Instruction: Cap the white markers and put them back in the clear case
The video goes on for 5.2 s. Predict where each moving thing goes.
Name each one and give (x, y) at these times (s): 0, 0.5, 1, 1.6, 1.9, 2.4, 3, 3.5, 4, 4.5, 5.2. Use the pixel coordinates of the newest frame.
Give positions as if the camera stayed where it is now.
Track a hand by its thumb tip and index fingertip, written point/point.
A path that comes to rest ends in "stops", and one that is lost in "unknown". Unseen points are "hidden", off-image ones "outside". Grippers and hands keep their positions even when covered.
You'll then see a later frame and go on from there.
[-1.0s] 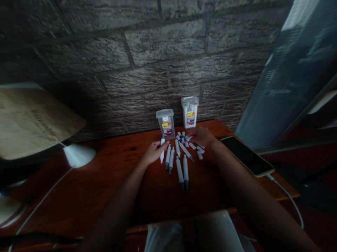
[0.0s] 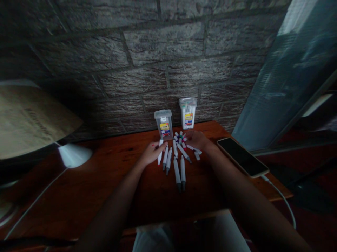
white cap with pink end: (185, 139) (184, 140) (179, 132) (170, 138) (170, 139) (171, 136) (170, 136) (172, 134) (169, 139) (168, 143) (167, 143)
left hand: (169, 142)/(163, 152) (169, 143)/(163, 152) (169, 144)/(164, 152) (169, 143)/(164, 152) (169, 143)/(164, 152) (169, 144)/(164, 152) (170, 145)/(165, 153) (172, 149)/(165, 155) (172, 149)/(165, 155) (172, 149)/(164, 155) (171, 147)/(168, 150)
right hand: (188, 142)/(186, 143) (186, 143)/(183, 140) (176, 129)/(178, 136) (167, 143)/(168, 141) (166, 144)/(169, 140) (165, 138)/(170, 137) (169, 132)/(173, 134) (170, 127)/(174, 133) (169, 132)/(171, 138) (168, 138)/(167, 140) (168, 139)/(165, 140)

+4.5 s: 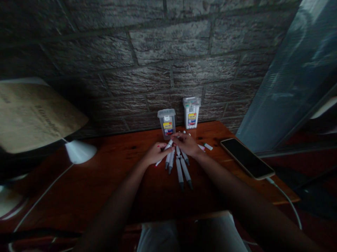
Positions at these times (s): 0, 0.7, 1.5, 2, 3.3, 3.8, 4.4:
white marker with pink tip: (164, 153) (163, 153) (162, 151) (165, 151) (177, 145) (177, 150) (180, 148)
white cap with pink end: (171, 142) (170, 142) (167, 134) (165, 135) (177, 129) (175, 132) (168, 135)
left hand: (174, 149)/(166, 154) (174, 146)/(171, 150) (171, 137)/(168, 144) (175, 146)/(169, 144) (178, 142)/(175, 146) (179, 144)/(176, 143) (176, 143)/(169, 132)
right hand: (171, 138)/(170, 140) (171, 138)/(168, 139) (173, 131)/(172, 137) (163, 142)/(164, 145) (172, 130)/(177, 128) (169, 130)/(172, 131) (168, 135)/(168, 139)

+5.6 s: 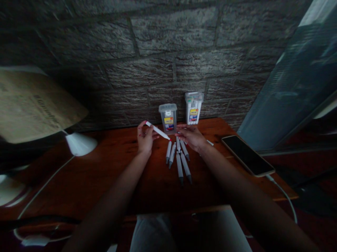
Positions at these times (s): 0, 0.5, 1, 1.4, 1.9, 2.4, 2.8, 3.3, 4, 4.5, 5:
white marker with pink tip: (160, 132) (160, 134) (161, 133) (161, 134) (159, 132) (158, 132) (156, 131) (158, 130) (171, 132) stops
white cap with pink end: (148, 124) (150, 125) (151, 126) (151, 127) (148, 127) (146, 127) (144, 127) (145, 126) (161, 124) stops
white cap with pink end: hidden (177, 131) (175, 125) (181, 124) (179, 124) (175, 130) (173, 135) (171, 135) hidden hidden hidden
left hand: (153, 124)/(147, 122) (155, 124)/(148, 123) (155, 126)/(149, 124) (156, 125)/(150, 125) (152, 127)/(146, 126) (151, 126)/(145, 126) (150, 125)/(142, 126) (150, 124)/(143, 125) (163, 126)/(159, 123) stops

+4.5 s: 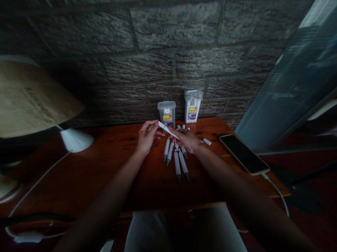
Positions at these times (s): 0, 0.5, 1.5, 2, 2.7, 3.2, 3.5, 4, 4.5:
white marker with pink tip: (169, 131) (168, 131) (169, 132) (167, 130) (162, 129) (162, 126) (160, 127) (162, 127) (168, 133)
white cap with pink end: (161, 124) (160, 123) (159, 124) (157, 123) (149, 121) (149, 122) (148, 123) (148, 123) (160, 124)
left hand: (159, 122)/(156, 122) (161, 123)/(155, 122) (165, 126)/(158, 123) (163, 125)/(156, 121) (155, 120)/(150, 119) (156, 119)/(147, 122) (156, 118)/(149, 123) (158, 119)/(152, 125) (159, 120)/(161, 120)

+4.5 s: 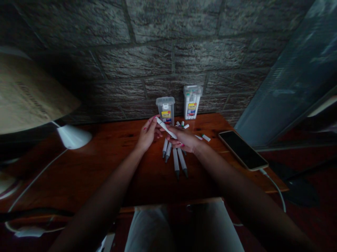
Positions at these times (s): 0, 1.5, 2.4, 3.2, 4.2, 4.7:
white marker with pink tip: (167, 130) (165, 130) (163, 131) (159, 131) (168, 144) (169, 143)
white cap with pink end: (159, 121) (156, 122) (155, 123) (150, 120) (164, 129) (168, 128)
left hand: (158, 117)/(160, 117) (154, 113)/(159, 124) (154, 112)/(160, 124) (147, 111)/(158, 121) (163, 115)/(181, 122) (166, 115)/(179, 121)
right hand: (165, 125)/(161, 130) (161, 127)/(164, 136) (160, 127)/(164, 138) (160, 137)/(160, 140) (165, 119)/(168, 145) (169, 117)/(166, 147)

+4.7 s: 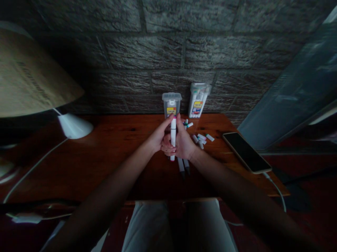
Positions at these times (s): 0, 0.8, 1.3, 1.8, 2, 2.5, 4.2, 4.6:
white marker with pink tip: (173, 139) (172, 140) (173, 141) (174, 140) (173, 139) (174, 139) hidden (167, 123)
white cap with pink end: (173, 124) (171, 131) (176, 130) (176, 128) (175, 129) (177, 128) hidden (159, 115)
white cap with pink end: (172, 157) (173, 152) (170, 153) (172, 151) (171, 150) (172, 150) (200, 152) (200, 152)
left hand: (172, 110)/(184, 118) (172, 114)/(182, 127) (178, 119)/(178, 133) (158, 114)/(159, 125) (163, 120)/(162, 128) (161, 122)/(161, 127) (166, 118)/(167, 114) (157, 112)/(156, 112)
right hand: (175, 112)/(171, 144) (168, 118)/(166, 144) (176, 111)/(174, 134) (178, 109)/(175, 136) (177, 110)/(174, 137) (176, 111)/(174, 136) unknown

